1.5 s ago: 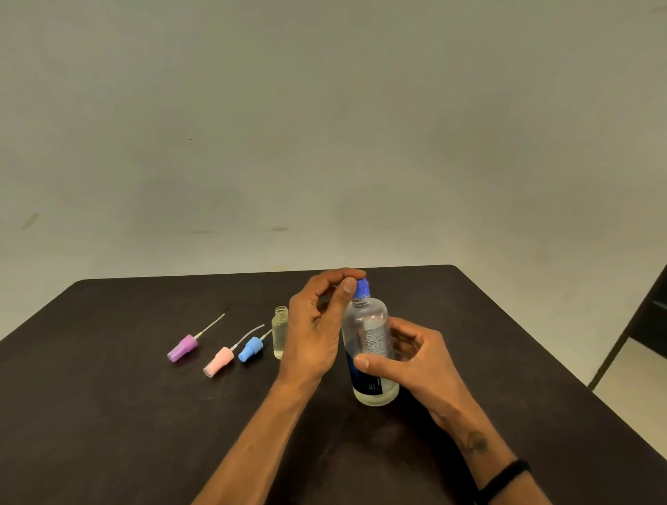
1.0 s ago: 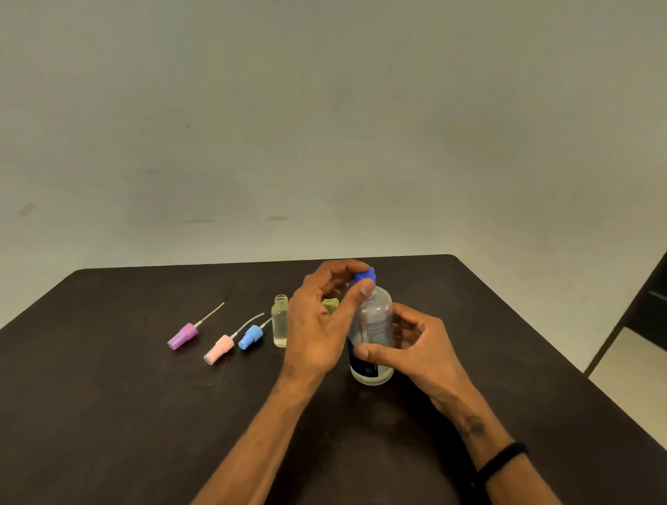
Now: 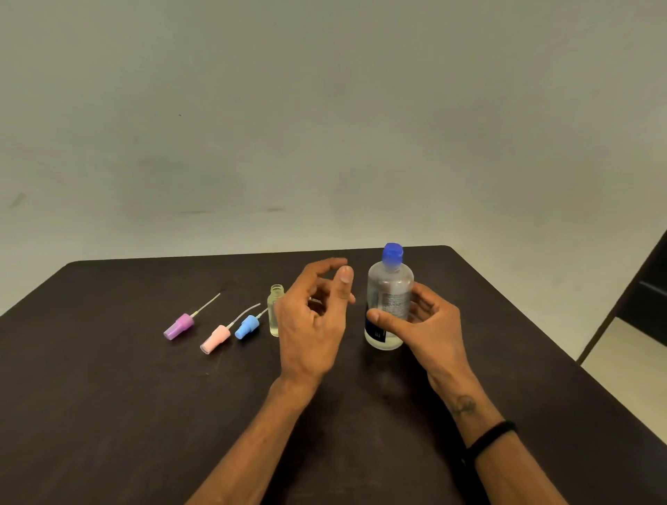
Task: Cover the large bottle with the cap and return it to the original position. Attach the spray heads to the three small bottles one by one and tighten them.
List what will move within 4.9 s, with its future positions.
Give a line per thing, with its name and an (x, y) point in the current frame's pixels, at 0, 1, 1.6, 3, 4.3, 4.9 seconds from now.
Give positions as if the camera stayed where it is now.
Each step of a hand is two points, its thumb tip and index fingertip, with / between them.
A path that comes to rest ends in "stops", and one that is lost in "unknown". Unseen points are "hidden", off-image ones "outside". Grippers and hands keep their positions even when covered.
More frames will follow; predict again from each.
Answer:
pink spray head: (216, 338) (216, 338) (205, 335) (308, 309) (329, 301) (345, 299)
small pale-tinted clear bottle: (276, 310) (276, 310) (276, 310) (276, 310) (272, 315) (281, 330)
left hand: (343, 269)/(345, 265) (245, 336)/(233, 310) (219, 325)/(215, 313) (287, 311)/(268, 294) (281, 321)/(267, 302) (294, 336)/(280, 311)
right hand: (370, 320)/(394, 281) (406, 287)/(435, 289) (315, 335)/(349, 350) (335, 314)/(321, 303) (349, 309)/(345, 289) (350, 310)/(359, 283)

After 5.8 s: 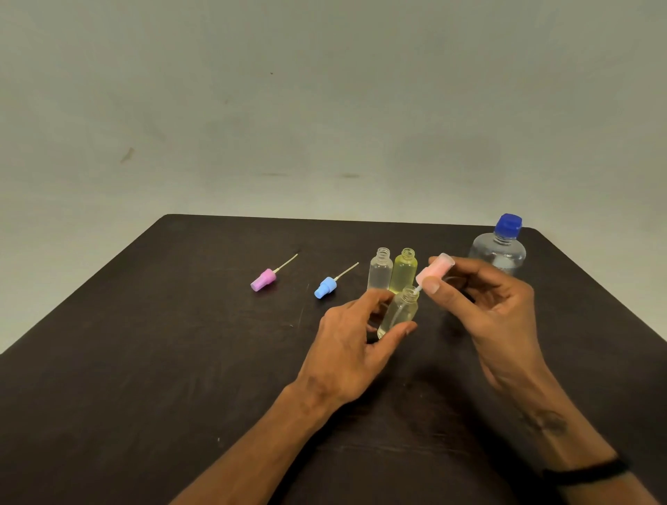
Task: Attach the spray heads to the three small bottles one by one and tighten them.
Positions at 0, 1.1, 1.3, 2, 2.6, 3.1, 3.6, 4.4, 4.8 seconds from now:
pink spray head: (436, 270) (416, 277) (417, 278) stops
small pale-tinted clear bottle: (399, 313) (406, 320) stops
right hand: (435, 286)/(441, 257) (431, 288)/(434, 252) (431, 291)/(433, 254) (422, 302)/(426, 265) (433, 289)/(423, 261) (434, 288)/(427, 257) (423, 300)/(425, 264) (431, 292)/(423, 264) (425, 300)/(424, 271)

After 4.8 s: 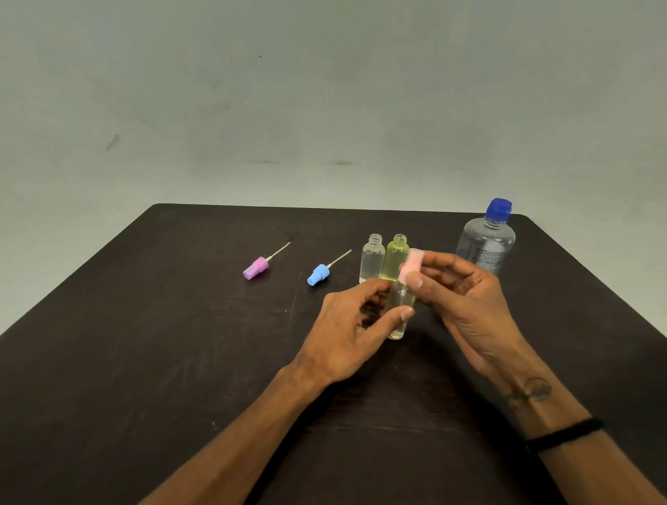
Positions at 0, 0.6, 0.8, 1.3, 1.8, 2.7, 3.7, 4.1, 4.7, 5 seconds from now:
pink spray head: (412, 266) (412, 266) (414, 266) (415, 267) (416, 269) (314, 229) (295, 234) stops
light blue spray head: (318, 275) (318, 275) (318, 275) (318, 275) (318, 275) (318, 275) (317, 273) (322, 277) (341, 279) (332, 274)
small pale-tinted clear bottle: (399, 308) (400, 307) (400, 309) (401, 309) (400, 311) (312, 261) (297, 263) stops
left hand: (408, 306)/(401, 283) (408, 305)/(401, 285) (409, 307)/(403, 281) (410, 308)/(406, 284) (412, 310)/(399, 288) (326, 256)/(313, 247) (325, 269)/(313, 272) (331, 277)/(327, 269) (332, 285)/(342, 252) (344, 287)/(340, 281)
right hand: (417, 283)/(416, 256) (419, 283)/(415, 253) (419, 281)/(417, 250) (417, 283)/(415, 256) (412, 289)/(419, 264) (391, 292)/(396, 275) (392, 291)/(394, 278) (399, 287)/(395, 278) stops

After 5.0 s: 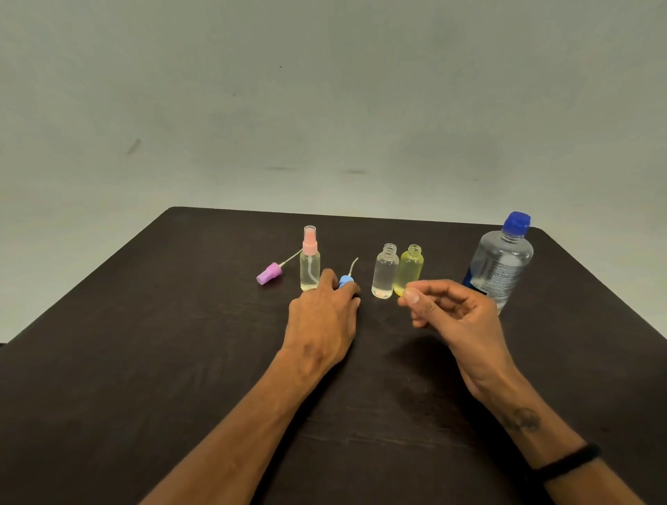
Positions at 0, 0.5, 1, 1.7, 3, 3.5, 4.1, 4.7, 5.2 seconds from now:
light blue spray head: (346, 282) (344, 288) (348, 292) (411, 288) (452, 265) (458, 268) (511, 234) (471, 247) (442, 269)
small clear bottle: (386, 272) (386, 272) (386, 272) (386, 272) (389, 271) (390, 282) (403, 294) (412, 300) (418, 309)
left hand: (356, 296)/(352, 289) (351, 285)/(345, 277) (350, 292)/(339, 268) (410, 301)/(407, 261) (397, 283)/(379, 254) (399, 294)/(383, 275) (412, 308)/(395, 281) (423, 314)/(405, 285) (427, 321)/(412, 289)
right hand: (415, 297)/(409, 289) (398, 307)/(404, 293) (394, 308)/(401, 292) (403, 313)/(411, 261) (445, 282)/(444, 257) (457, 272)/(449, 251) (509, 247)/(517, 227) (469, 262)/(476, 232) (440, 280)/(447, 251)

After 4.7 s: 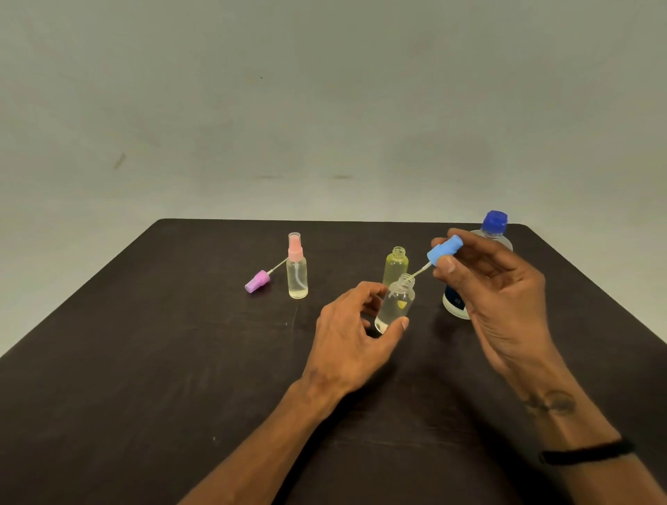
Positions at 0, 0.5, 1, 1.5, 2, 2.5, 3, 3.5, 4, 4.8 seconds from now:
light blue spray head: (445, 250) (419, 272) (419, 273) (411, 268) (415, 270) (417, 274) (412, 272) (415, 275) stops
small clear bottle: (395, 304) (401, 312) (402, 313) (399, 308) (403, 310) (404, 313) stops
right hand: (447, 264)/(454, 234) (421, 282)/(427, 254) (418, 285)/(427, 260) (433, 276)/(423, 248) (421, 284)/(424, 254) (422, 287)/(424, 260) (422, 287)/(421, 262) (425, 286)/(425, 253) (425, 286)/(424, 255) (422, 289)/(423, 263)

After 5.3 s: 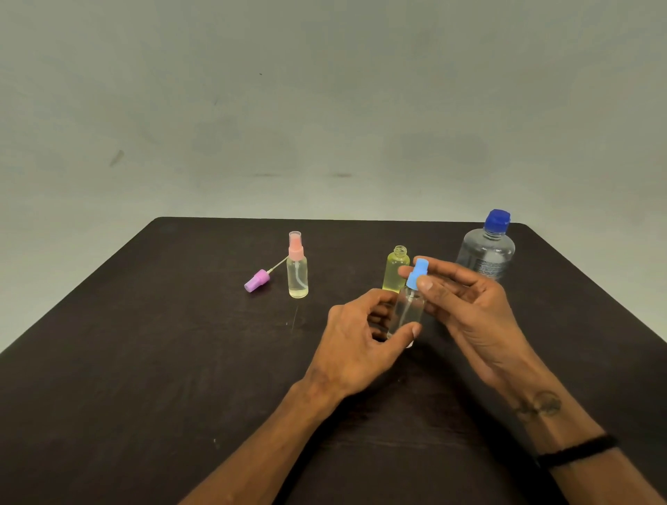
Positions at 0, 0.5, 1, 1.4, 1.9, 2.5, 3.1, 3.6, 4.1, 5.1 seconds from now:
light blue spray head: (418, 274) (417, 277) (408, 270) (361, 250) (331, 255) (324, 253) (319, 249) stops
purple spray head: (257, 280) (257, 280) (257, 280) (257, 280) (257, 280) (257, 280) (257, 280) (257, 280) (244, 273) (370, 278)
small clear bottle: (406, 313) (404, 316) (390, 307) (346, 285) (323, 285) (317, 283) (311, 277) stops
left hand: (417, 325)/(403, 294) (415, 326)/(401, 299) (409, 317)/(393, 288) (364, 290)/(348, 272) (341, 288)/(320, 266) (339, 287)/(310, 281) (328, 289)/(307, 294) (265, 285)/(235, 264) (251, 273)/(239, 266) (378, 284)/(367, 265)
right hand: (425, 287)/(421, 261) (422, 288)/(423, 264) (412, 287)/(419, 264) (406, 291)/(412, 274) (402, 295)/(408, 279) (401, 296)/(406, 279) (403, 294)/(408, 279) (403, 295)/(407, 280) (406, 293)/(409, 279) (404, 295)/(395, 275)

